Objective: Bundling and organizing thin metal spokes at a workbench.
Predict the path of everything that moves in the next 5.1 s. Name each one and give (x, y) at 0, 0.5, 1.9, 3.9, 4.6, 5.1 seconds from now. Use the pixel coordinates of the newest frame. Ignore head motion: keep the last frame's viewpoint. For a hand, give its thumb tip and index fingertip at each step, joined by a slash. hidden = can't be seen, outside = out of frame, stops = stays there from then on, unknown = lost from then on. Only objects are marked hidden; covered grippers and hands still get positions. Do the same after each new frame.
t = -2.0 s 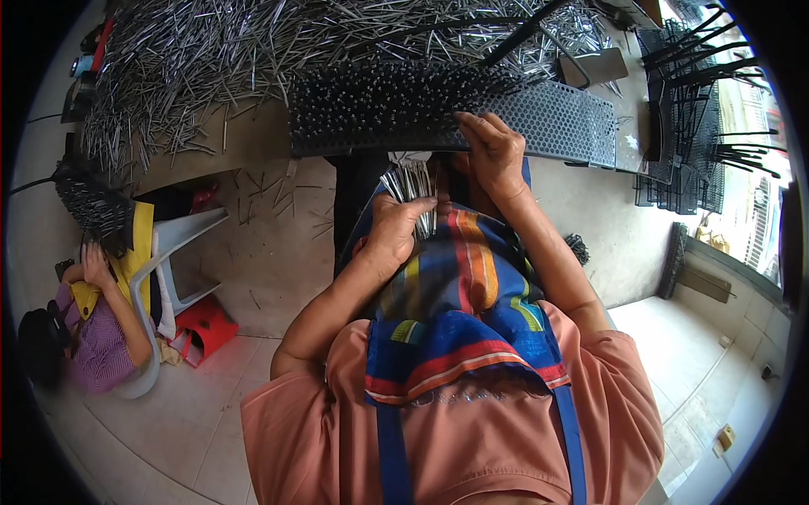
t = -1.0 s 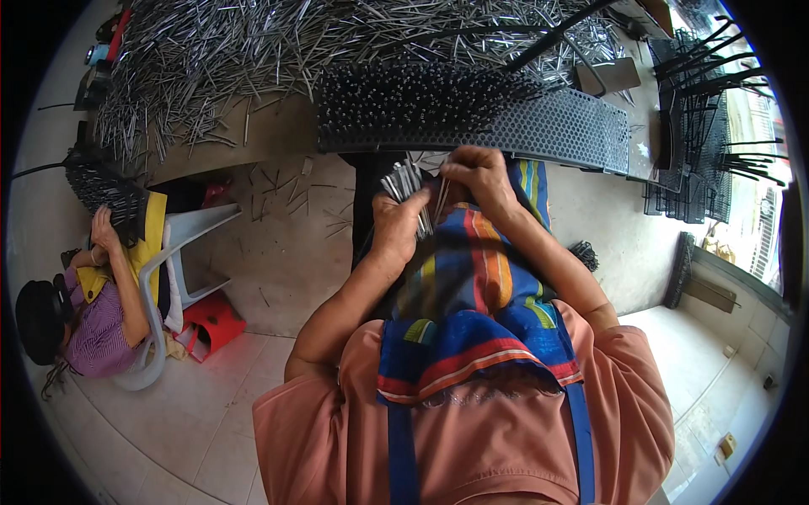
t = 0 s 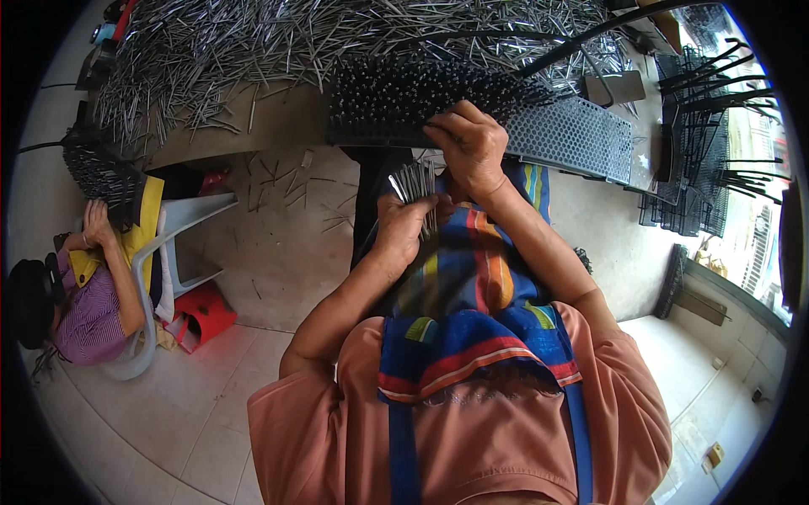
bundle of thin metal spokes: (416, 193) (412, 190) (423, 190) (430, 197) (433, 193) (428, 185)
left hand: (435, 196)/(439, 187) (432, 189)/(434, 180) (443, 199)/(444, 185) (446, 202)/(450, 193) (452, 202)/(453, 188) (451, 193)/(453, 176)
right hand: (439, 128)/(440, 121) (428, 134)/(429, 127) (455, 160)/(455, 145) (472, 131)/(475, 124) (466, 130)/(468, 123) (458, 137)/(454, 124)

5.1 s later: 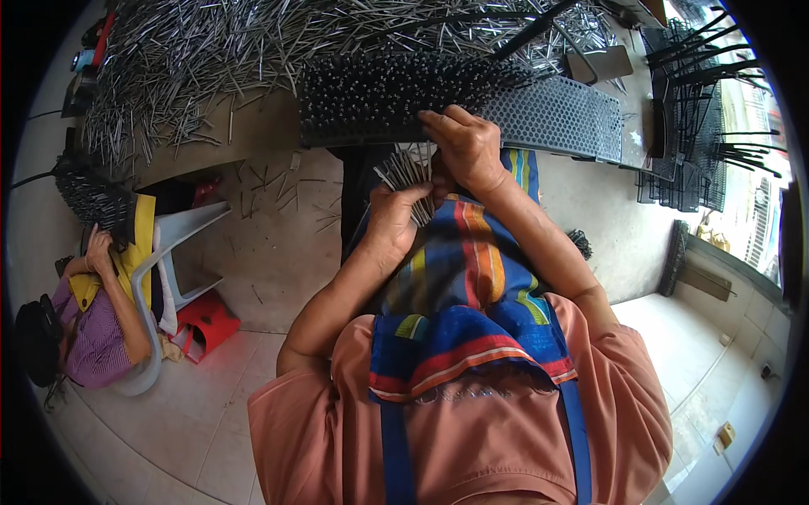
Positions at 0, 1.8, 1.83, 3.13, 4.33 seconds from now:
bundle of thin metal spokes: (408, 181) (426, 186) (427, 186) (439, 172) (452, 180)
left hand: (432, 186)/(433, 169) (447, 184)/(449, 170) (448, 183)/(450, 170) (460, 173)/(461, 163) (465, 187)/(472, 173)
right hand: (433, 129)/(428, 117) (449, 162)/(451, 164) (450, 161)/(451, 164) (473, 130)/(473, 120) (506, 118)/(508, 113)

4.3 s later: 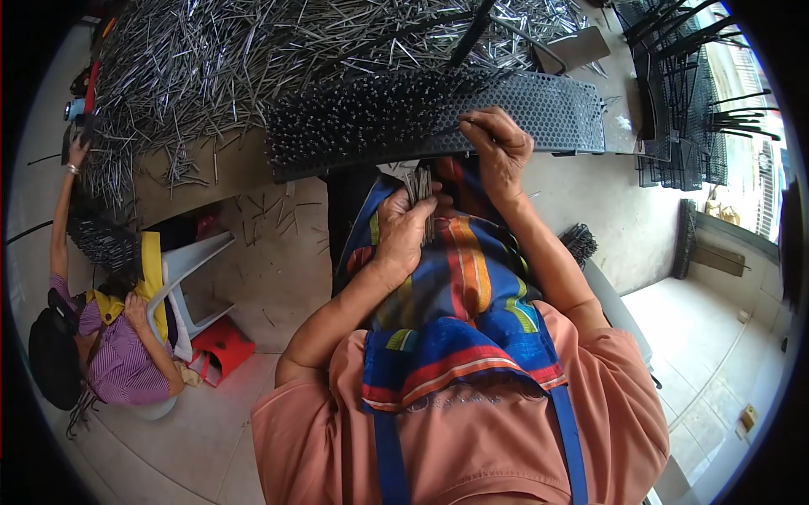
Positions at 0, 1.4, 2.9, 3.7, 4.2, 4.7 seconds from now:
left hand: (434, 202)/(440, 186) (445, 200)/(449, 187) (429, 193)/(433, 182) (423, 198)/(426, 189) (426, 192)/(431, 180) (438, 186)/(443, 175)
right hand: (464, 126)/(465, 120) (444, 165)/(447, 162) (445, 142)/(442, 120) (443, 148)/(444, 139) (443, 145)/(445, 140) (457, 147)/(460, 141)

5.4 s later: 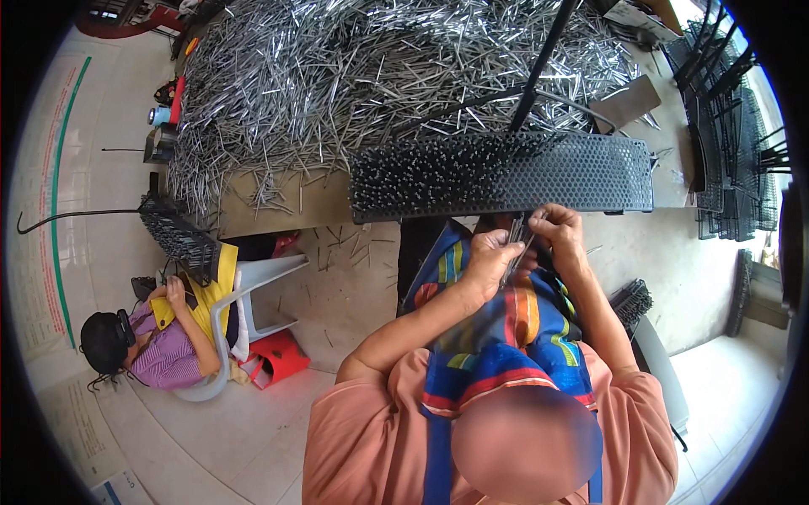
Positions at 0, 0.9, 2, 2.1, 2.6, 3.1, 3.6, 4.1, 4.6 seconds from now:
bundle of thin metal spokes: (514, 246) (513, 241) (521, 221) (523, 221) (522, 227) (525, 229) (527, 227) stops
left hand: (522, 243)/(529, 240) (518, 242)/(525, 231) (527, 221)/(531, 216) (527, 220)/(532, 217) (526, 227)/(533, 223) (528, 231)/(533, 220) (529, 228)/(534, 222) (530, 220)/(533, 215) (528, 223)/(532, 215)
right hand: (532, 220)/(533, 224) (540, 162)/(543, 157) (531, 168)/(533, 163) (531, 190)/(532, 189) (558, 154)/(560, 150) (555, 158)/(555, 152) (543, 161)/(545, 154) (543, 157)/(545, 149) (541, 160)/(534, 142)

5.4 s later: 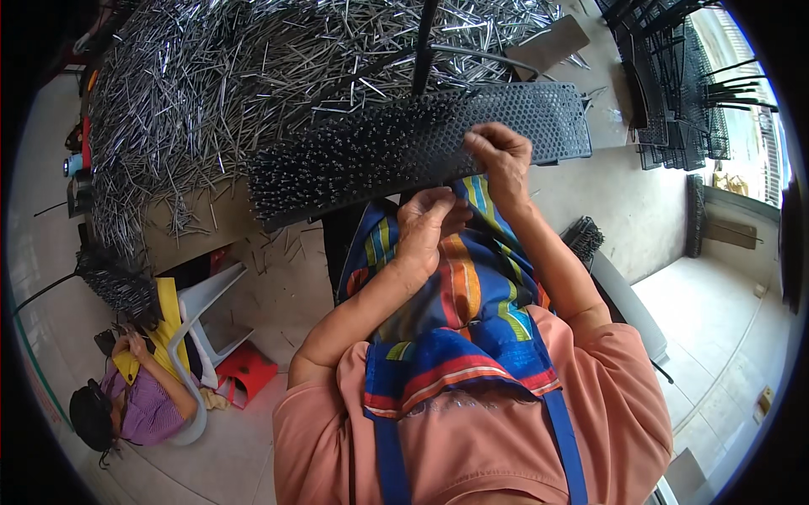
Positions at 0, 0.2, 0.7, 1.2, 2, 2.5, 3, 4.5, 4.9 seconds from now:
left hand: (450, 195)/(453, 193) (453, 201)/(455, 197) (459, 200)/(460, 193) (449, 201)/(453, 194) (445, 205)/(449, 196) (443, 203)/(446, 194) (409, 243)/(415, 223) (186, 157)/(176, 126) (191, 161)/(188, 145)
right hand: (461, 142)/(461, 143) (448, 123)/(453, 117) (456, 118)/(456, 113) (448, 122)/(450, 117) (448, 124)/(451, 118) (434, 129)/(436, 121) (443, 129)/(434, 110) (460, 154)/(456, 116) (458, 153)/(458, 116)

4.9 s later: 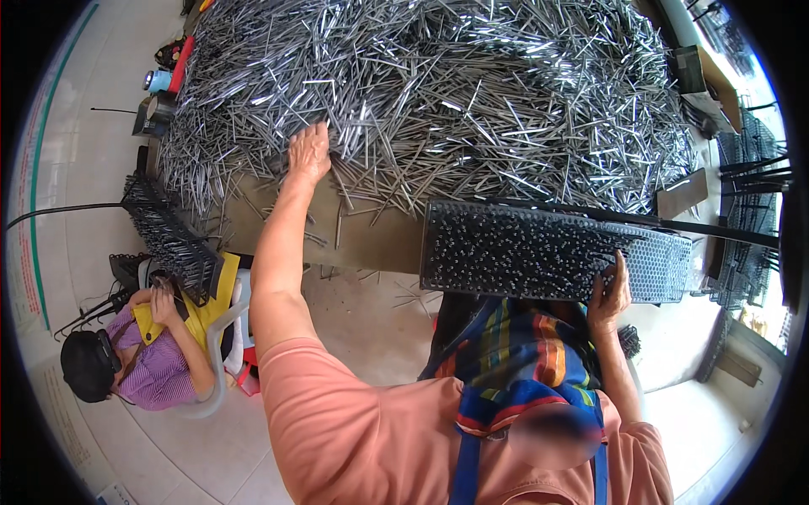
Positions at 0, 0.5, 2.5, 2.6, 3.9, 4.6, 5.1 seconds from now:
black perforated metal rack: (556, 254) (556, 254) (570, 244) (568, 244) (557, 249) stops
bundle of thin metal spokes: hidden (310, 89) (393, 281) (393, 282) (574, 384) (570, 317) (566, 319)
left hand: (319, 152)/(322, 131) (301, 97)/(300, 84) (399, 286)/(401, 273) (404, 285)/(406, 274) (575, 399)/(589, 379) (581, 331)/(585, 306) (575, 336)/(579, 321)
right hand: (603, 275)/(621, 249) (602, 276)/(620, 251) (679, 245)/(671, 249) (680, 245)/(673, 249) (591, 363)/(564, 348) (591, 304)/(592, 311) (635, 282)/(633, 283)

